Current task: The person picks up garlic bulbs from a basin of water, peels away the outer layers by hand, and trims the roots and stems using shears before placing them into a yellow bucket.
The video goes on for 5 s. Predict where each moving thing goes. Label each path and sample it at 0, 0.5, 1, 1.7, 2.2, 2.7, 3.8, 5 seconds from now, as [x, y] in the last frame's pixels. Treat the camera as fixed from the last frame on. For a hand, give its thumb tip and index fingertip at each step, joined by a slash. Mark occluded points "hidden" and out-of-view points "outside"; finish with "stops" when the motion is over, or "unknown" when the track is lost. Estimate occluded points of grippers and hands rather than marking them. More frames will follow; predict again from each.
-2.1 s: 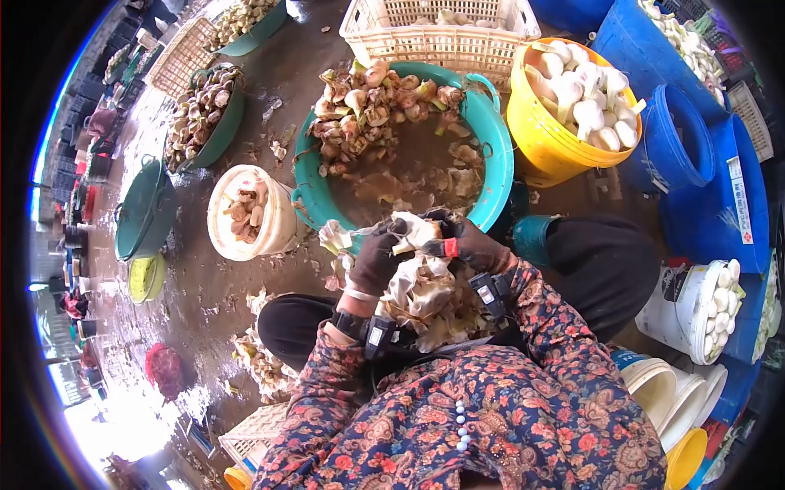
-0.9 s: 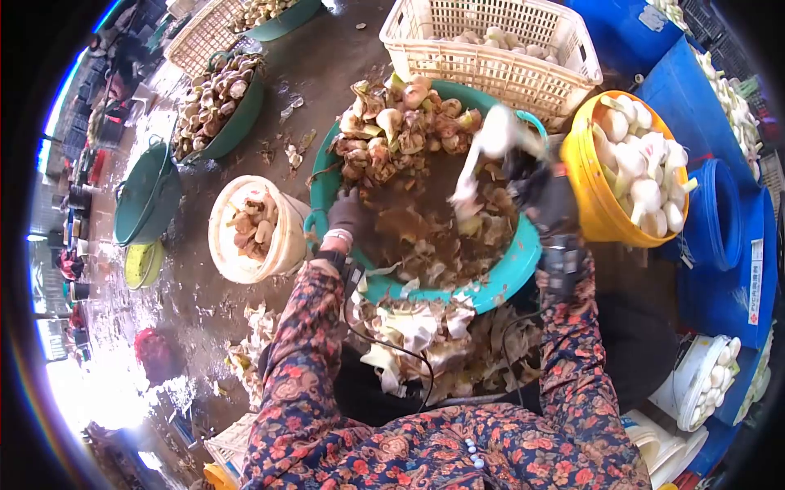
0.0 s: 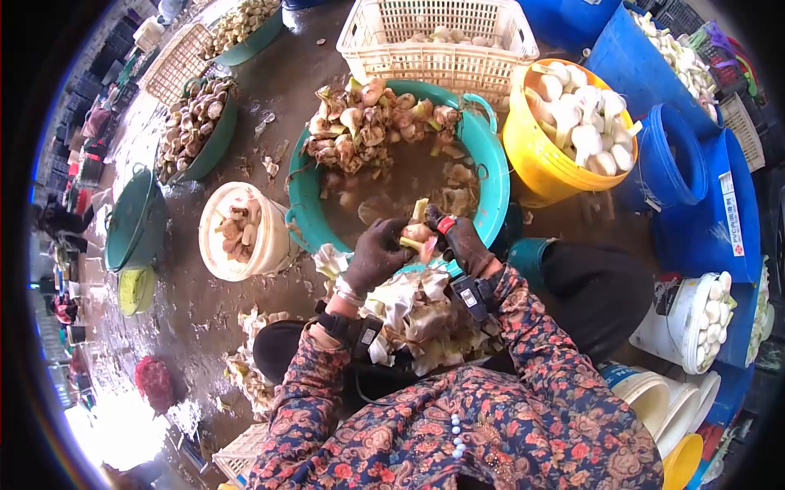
small shears with red band: [442, 222] [430, 249] [452, 249] [441, 285] [453, 248] [441, 256] [440, 259] hidden
garlic bulb: [417, 235] [406, 264] [422, 251] [424, 268] [431, 257] [424, 275] [422, 266] [421, 258]
left hand: [417, 251]/[411, 226] [434, 273]/[425, 248] [425, 267]/[419, 242] [419, 272]/[417, 260] [431, 310]/[433, 307] [409, 266]/[407, 255] [416, 282]/[404, 257] [367, 260]/[386, 277]
right hand: [427, 219]/[424, 227] [426, 247]/[424, 241] [448, 239]/[424, 256] [425, 287]/[425, 258] [441, 239]/[434, 246] [428, 251]/[412, 260] [418, 279]/[412, 275] [425, 259]/[413, 265]

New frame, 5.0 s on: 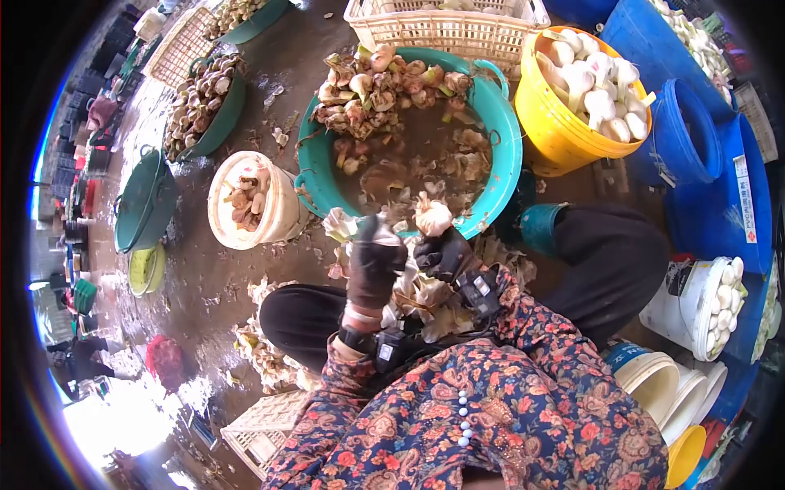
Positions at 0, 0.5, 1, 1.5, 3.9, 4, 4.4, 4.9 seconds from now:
small shears with red band: hidden [448, 223] [452, 221] [443, 220] hidden [437, 228] [458, 221] [485, 212]
garlic bulb: [432, 218] [427, 232] [428, 227] [422, 227] [410, 230] [401, 223] [489, 146] hidden
left hand: [375, 215]/[395, 233] [425, 237]/[418, 224] [423, 230]/[418, 228] [431, 245]/[427, 245] [420, 239]/[408, 214] [416, 237]/[408, 216] [412, 232]/[396, 210] [367, 167]/[349, 156]
right hand: [435, 220]/[423, 226] [429, 225]/[416, 220] [431, 223]/[420, 212] [434, 215]/[426, 214] [418, 228]/[395, 234] [427, 217]/[404, 232] [515, 133]/[499, 135] [476, 192]/[455, 209]

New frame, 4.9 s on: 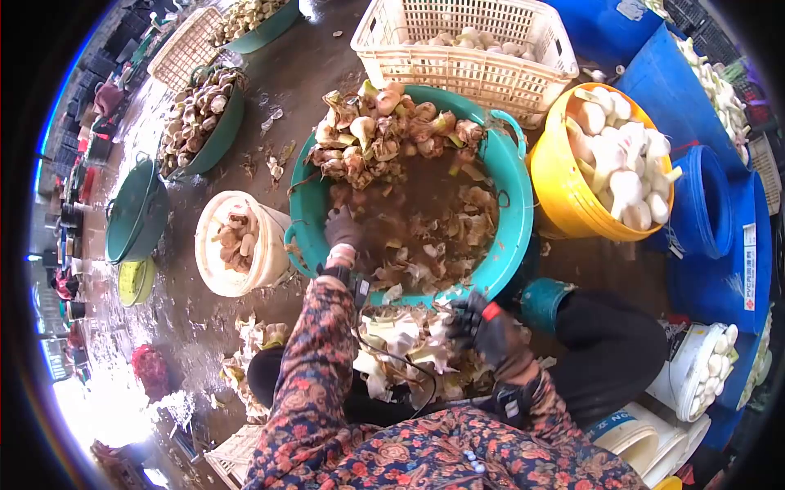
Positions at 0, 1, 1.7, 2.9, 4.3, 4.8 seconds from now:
small shears with red band: [487, 309] [462, 308] [450, 335] [464, 299] [463, 237] [415, 268]
garlic bulb: hidden [430, 311] [427, 308] [438, 293] [430, 232] hidden
left hand: [364, 222]/[345, 207] [437, 332]/[429, 302] [406, 302]/[409, 286] [439, 312]/[428, 303] [346, 217]/[334, 199] [387, 258]/[387, 247]
right hand: [481, 287]/[456, 301] [455, 294]/[439, 309] [429, 335]/[428, 292] [461, 285]/[450, 299] [469, 219]/[442, 227] [410, 261]/[414, 254]

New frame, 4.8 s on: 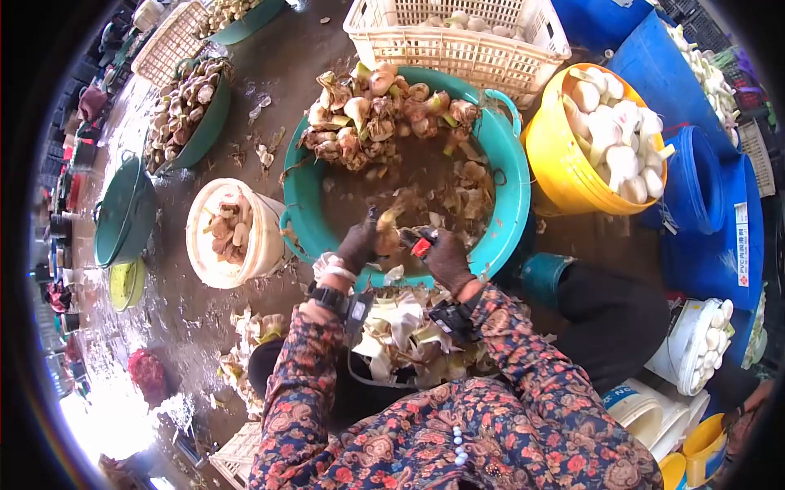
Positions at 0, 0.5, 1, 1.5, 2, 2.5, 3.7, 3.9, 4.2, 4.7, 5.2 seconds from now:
small shears with red band: [417, 245] [440, 274] [461, 277] [462, 313] [442, 302] [453, 325] [469, 265] [471, 281] [460, 284] [456, 263] [468, 173]
garlic bulb: [386, 233] [418, 281] [438, 287] [441, 296] [428, 301] [419, 304] [447, 279] [439, 294] [444, 301] [427, 276] hidden
left hand: [385, 238]/[385, 227] [432, 301]/[422, 270] [450, 304]/[431, 265] [422, 296]/[425, 296] [428, 316]/[424, 316] [403, 319]/[399, 304] [433, 334]/[421, 331] [416, 302]/[411, 298] [430, 315]/[426, 308] [378, 268]/[364, 260] [380, 208]/[372, 207]
right hand: [412, 238]/[416, 232] [431, 266]/[438, 275] [455, 265]/[434, 283] [441, 314]/[431, 292] [431, 314]/[438, 303] [430, 328]/[414, 289] [457, 256]/[463, 259] [456, 269]/[459, 269] [449, 269]/[450, 270] [449, 255]/[438, 267] [461, 157]/[448, 178]

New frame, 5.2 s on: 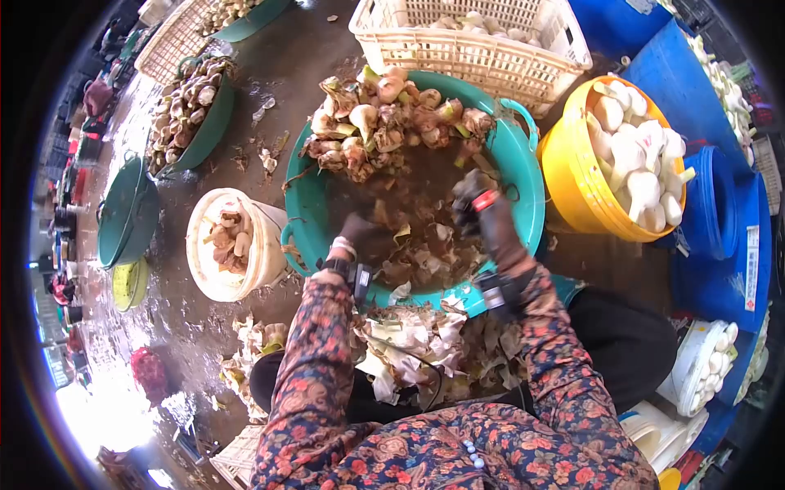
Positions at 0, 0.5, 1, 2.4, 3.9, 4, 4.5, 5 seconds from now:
small shears with red band: [482, 197] [447, 277] [473, 317] [457, 320] [467, 310] [466, 309] [449, 315] [440, 337]
garlic bulb: hidden [421, 284] [439, 329] [360, 296] hidden hidden hidden hidden
left hand: [387, 223]/[378, 221] [432, 305]/[423, 275] [442, 343]/[438, 307] [332, 293]/[340, 288] [432, 332]/[427, 305] [430, 330]/[428, 301] [428, 327]/[427, 321] [403, 315]/[408, 305]
right hand: [475, 179]/[460, 200] [436, 270]/[440, 277] [469, 301]/[444, 325] [448, 307]/[432, 315] [446, 309]/[434, 306] [460, 293]/[432, 307] [436, 308]/[430, 308] [432, 328]/[427, 311]

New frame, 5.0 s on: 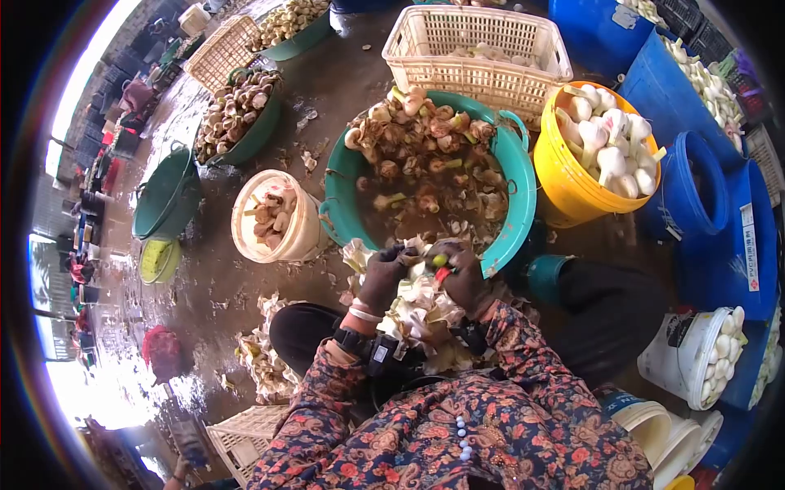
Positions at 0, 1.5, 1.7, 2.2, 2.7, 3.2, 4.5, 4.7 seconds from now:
small shears with red band: [440, 274] [474, 195] [466, 202] [448, 218] [453, 230] [456, 255] [451, 285] [450, 290]
garlic bulb: [426, 258] [452, 196] [478, 97] hidden hidden hidden hidden hidden
garlic bulb: hidden hidden hidden [406, 200] [421, 227] [431, 253] [442, 267] [443, 270]
left hand: [412, 254]/[416, 251] [406, 230]/[401, 224] [389, 223]/[385, 209] [409, 202]/[404, 195] [436, 246]/[423, 220] [437, 268]/[436, 247] [427, 263]/[426, 255] [434, 276]/[432, 281]
right hand: [435, 265]/[431, 250] [472, 184]/[459, 196] [508, 115]/[483, 112] [441, 205]/[435, 225] [443, 219]/[443, 230] [446, 245]/[452, 253] [439, 287]/[438, 253] [447, 286]/[439, 255]

